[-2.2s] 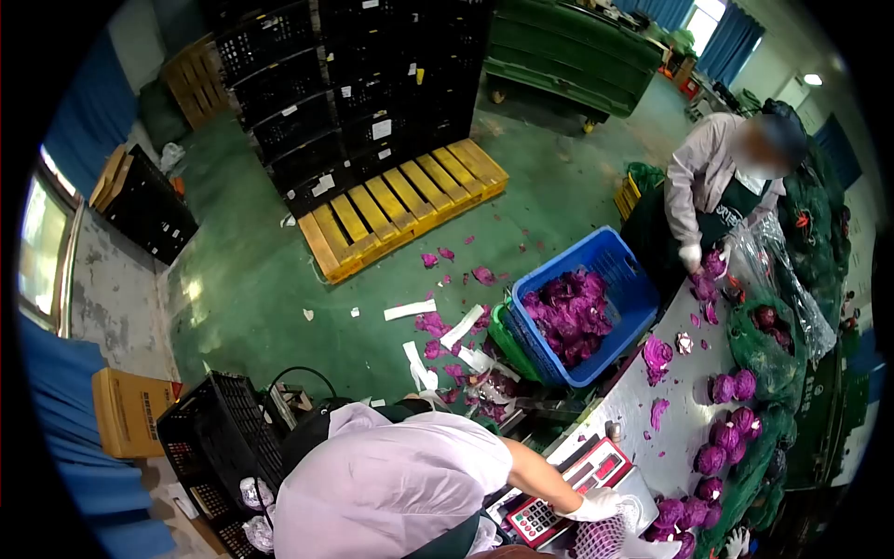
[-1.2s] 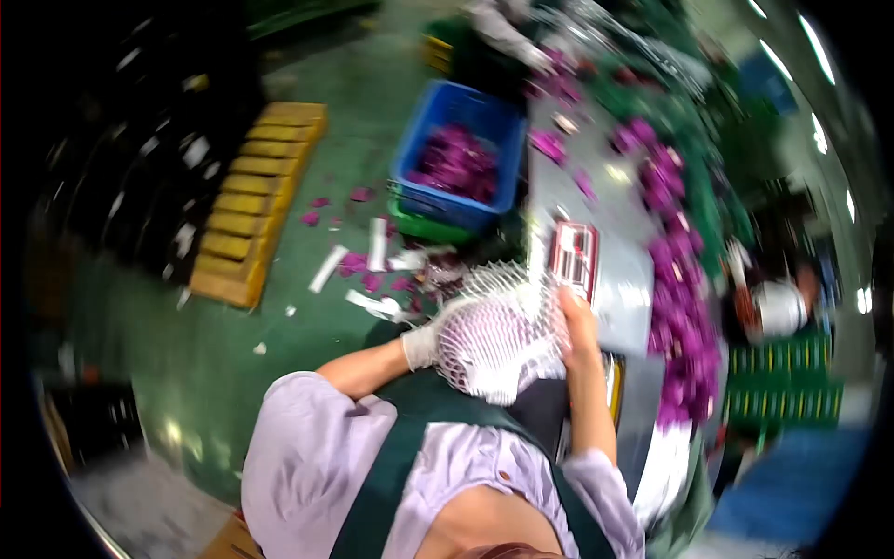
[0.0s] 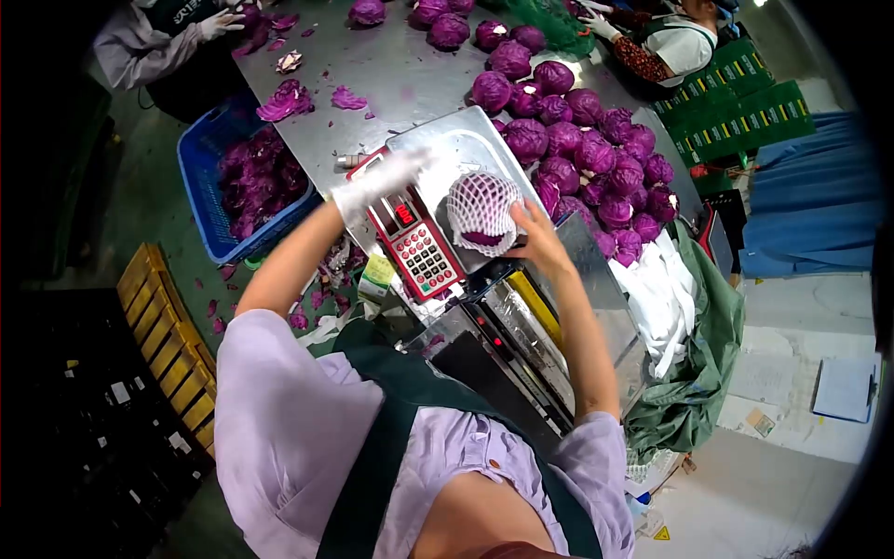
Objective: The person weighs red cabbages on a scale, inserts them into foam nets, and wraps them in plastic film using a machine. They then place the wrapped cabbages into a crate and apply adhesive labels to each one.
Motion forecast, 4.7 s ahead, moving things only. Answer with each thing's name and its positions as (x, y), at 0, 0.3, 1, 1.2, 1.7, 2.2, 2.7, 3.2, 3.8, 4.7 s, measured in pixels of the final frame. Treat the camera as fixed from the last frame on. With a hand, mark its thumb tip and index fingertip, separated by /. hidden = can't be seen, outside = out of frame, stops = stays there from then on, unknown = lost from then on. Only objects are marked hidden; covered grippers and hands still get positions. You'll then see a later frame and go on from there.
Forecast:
red cabbage: (483, 212) (547, 214) (619, 333) (619, 333) (619, 333) (611, 351) (507, 417) (509, 423) (492, 529) (476, 513)
white foam net: (483, 210) (545, 223) (612, 335) (612, 335) (612, 335) (608, 349) (504, 414) (504, 421) (487, 523) (475, 512)
clear plastic film sheet: hidden hidden hidden (568, 373) (681, 381) (607, 353) (519, 418) (515, 425) (488, 518) (475, 512)
left hand: (434, 157)/(432, 155) (542, 206)/(536, 186) (578, 342)/(602, 332) (540, 341)/(558, 339) (663, 336)/(677, 312) (585, 359)/(595, 323) (510, 394)/(470, 406) (512, 388)/(510, 381) (508, 497)/(500, 497) (521, 474)/(512, 477)
right hand: (515, 205)/(522, 199) (571, 228)/(581, 206) (613, 395)/(627, 374) (583, 403)/(585, 395) (705, 420)/(707, 410) (606, 383)/(626, 349) (533, 432)/(504, 442) (520, 436)/(520, 439) (526, 506)/(533, 502) (471, 515)/(471, 517)

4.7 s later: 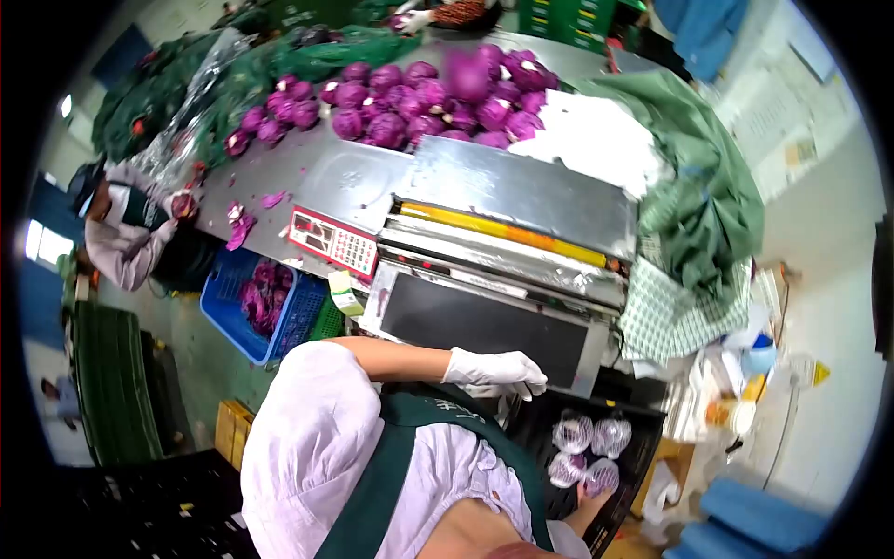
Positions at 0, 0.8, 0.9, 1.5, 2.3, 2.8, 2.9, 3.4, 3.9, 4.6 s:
red cabbage: hidden (348, 123) (348, 123) (347, 121) (331, 167) (334, 162) (334, 166) (327, 161) (321, 168) (321, 168)
red cabbage: hidden (371, 107) (371, 107) (372, 107) (369, 126) (361, 174) stops
white foam net: hidden hidden hidden hidden hidden hidden hidden (528, 136) (368, 213) (407, 155)
left hand: (541, 379)/(541, 390) (350, 119)/(323, 115) (357, 120)/(330, 113) (351, 128)/(335, 117) (324, 176)/(316, 142) (335, 171)/(320, 142) (336, 172)/(321, 140) (331, 147)/(325, 125) (376, 170)/(381, 165) (321, 183)/(333, 182)
right hand: (596, 483)/(601, 486) (551, 158)/(557, 155) (476, 118)/(482, 111) (367, 121)/(364, 95) (359, 139)/(363, 104) (362, 186)/(364, 143) (396, 166)/(401, 134) (541, 139)/(540, 124) (380, 154)/(392, 115) (395, 182)/(392, 177)

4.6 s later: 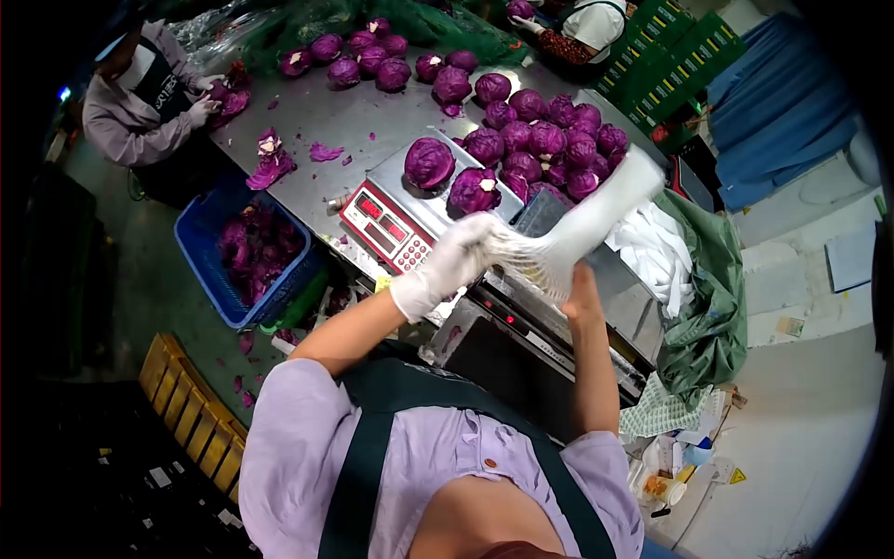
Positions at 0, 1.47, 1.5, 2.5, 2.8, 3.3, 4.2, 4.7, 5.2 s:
red cabbage: (429, 164) (414, 172) (414, 168) (544, 208) (622, 274) (636, 293) (636, 293) (634, 292) (631, 273)
red cabbage: (475, 194) (471, 183) (469, 182) (572, 181) (630, 249) (645, 268) (645, 268) (645, 266) (615, 309)
white foam net: (573, 235) (440, 180) (440, 177) (557, 196) (623, 262) (633, 282) (633, 282) (630, 282) (619, 290)
clear plastic film sheet: hidden hidden hidden hidden hidden hidden (677, 263) (618, 288) (609, 291)
left hand: (490, 219)/(504, 227) (418, 150)/(430, 151) (419, 154)/(432, 155) (532, 239)/(540, 172) (616, 301)/(612, 242) (577, 300)/(598, 283) (673, 186)/(670, 183) (594, 313)/(613, 259) (626, 244)/(600, 241)
right hand: (551, 254)/(543, 243) (490, 174)/(467, 168) (489, 173)/(465, 167) (571, 189)/(577, 160) (624, 239)/(618, 230) (655, 282)/(656, 270) (739, 288)/(735, 283) (602, 321)/(634, 286) (651, 268)/(632, 284)

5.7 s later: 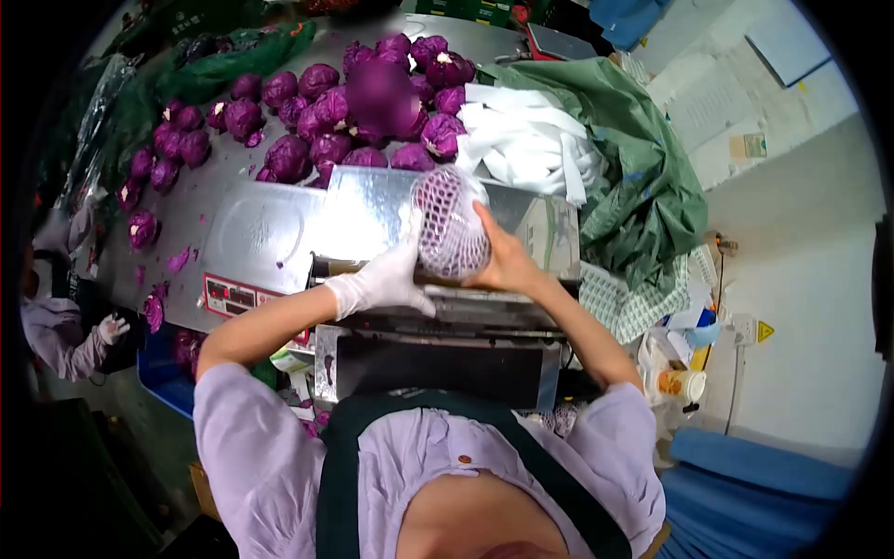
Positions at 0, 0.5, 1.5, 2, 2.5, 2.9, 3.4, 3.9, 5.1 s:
red cabbage: (454, 245) (442, 448) hidden hidden hidden hidden hidden hidden hidden
red cabbage: (447, 198) (445, 417) hidden hidden hidden hidden hidden hidden hidden
white foam net: (451, 224) (446, 434) (475, 429) (474, 487) (458, 471) (545, 484) (563, 490) (560, 477) hidden
clear plastic film sheet: (451, 235) (445, 421) (473, 424) (472, 479) (456, 466) (542, 482) (563, 490) (560, 477) hidden
left hand: (436, 302)/(422, 200) (455, 412)/(426, 418) (452, 387)/(459, 385) (476, 461)/(492, 461) (565, 486)/(567, 458) (569, 441)/(552, 452) (578, 460)/(569, 458) (480, 391)/(479, 386) (337, 128)/(339, 87)
right hand: (465, 287)/(480, 205) (470, 426)/(471, 403) (485, 401)/(491, 396) (527, 402)/(524, 411) (467, 442)/(456, 441) (538, 503)/(552, 474) (564, 490)/(565, 497) (595, 443)/(594, 439) (375, 101)/(380, 67)

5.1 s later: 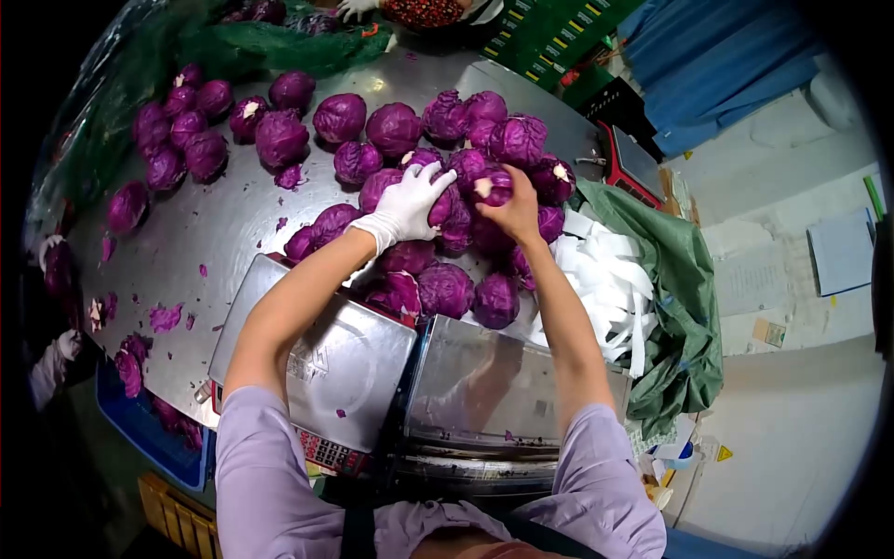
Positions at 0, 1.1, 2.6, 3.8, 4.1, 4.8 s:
red cabbage: (432, 200) (246, 331) (302, 353) (302, 353) (302, 353) (263, 394)
red cabbage: (492, 187) (353, 391) (363, 407) (363, 407) (363, 407) (338, 375)
white foam net: hidden hidden (609, 445) (347, 412) (332, 337) (302, 382)
left hand: (432, 231)/(451, 174) (233, 349)/(232, 316) outside/(337, 529) (248, 417)/(242, 404) (252, 334)/(259, 342) (225, 365)/(248, 353)
right hand: (482, 205)/(505, 164) (374, 391)/(348, 299) (729, 372)/(728, 356) (436, 378)/(425, 370) (392, 294)/(399, 308) (347, 314)/(330, 325)

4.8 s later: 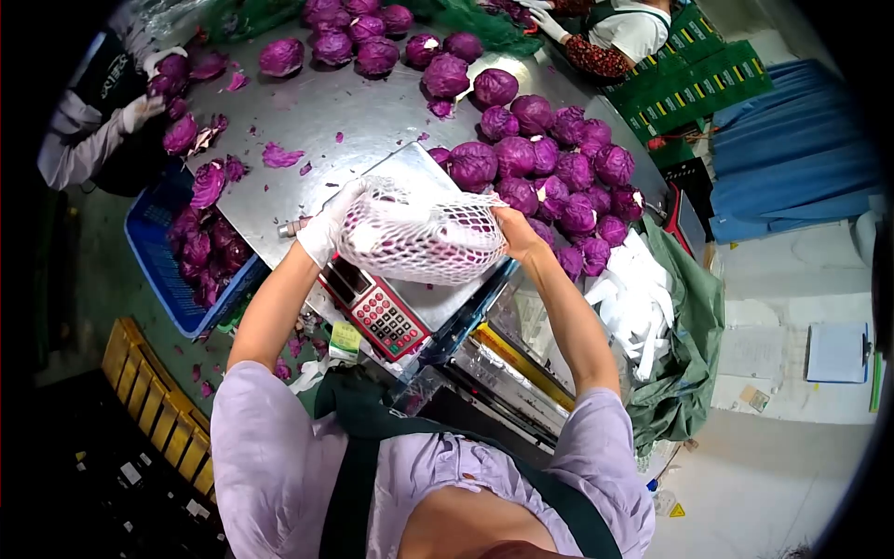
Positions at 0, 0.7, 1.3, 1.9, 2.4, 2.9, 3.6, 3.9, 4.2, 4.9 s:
red cabbage: (383, 232) (391, 237) (487, 299) (596, 366) (600, 382) (600, 382) (605, 379) (653, 421) (617, 347) (579, 520)
red cabbage: (462, 239) (456, 234) (545, 276) (623, 339) (634, 358) (634, 358) (639, 356) (665, 431) (594, 379) (604, 511)
white foam net: (422, 238) (425, 238) (523, 288) (609, 353) (615, 370) (615, 370) (620, 368) (657, 426) (607, 360) (587, 520)
clear plastic film sheet: hidden hidden hidden hidden (549, 407) (605, 490) (590, 356) (625, 406) (586, 354) (558, 492)
left hand: (373, 189)/(397, 191) (369, 214)/(355, 167) (460, 313)/(504, 296) (576, 395)/(619, 354) (507, 373)/(533, 379) (524, 452)/(506, 449) (566, 393)/(587, 343) (620, 420)/(594, 394) (631, 318)/(604, 300) (554, 531)/(559, 473)
right hand: (485, 203)/(463, 209) (489, 210)/(481, 176) (563, 267)/(550, 231) (625, 295)/(602, 281) (581, 421)/(582, 411) (636, 524)/(633, 523) (564, 389)/(605, 351) (621, 432)/(644, 394) (625, 328)/(627, 337) (572, 509)/(552, 476)

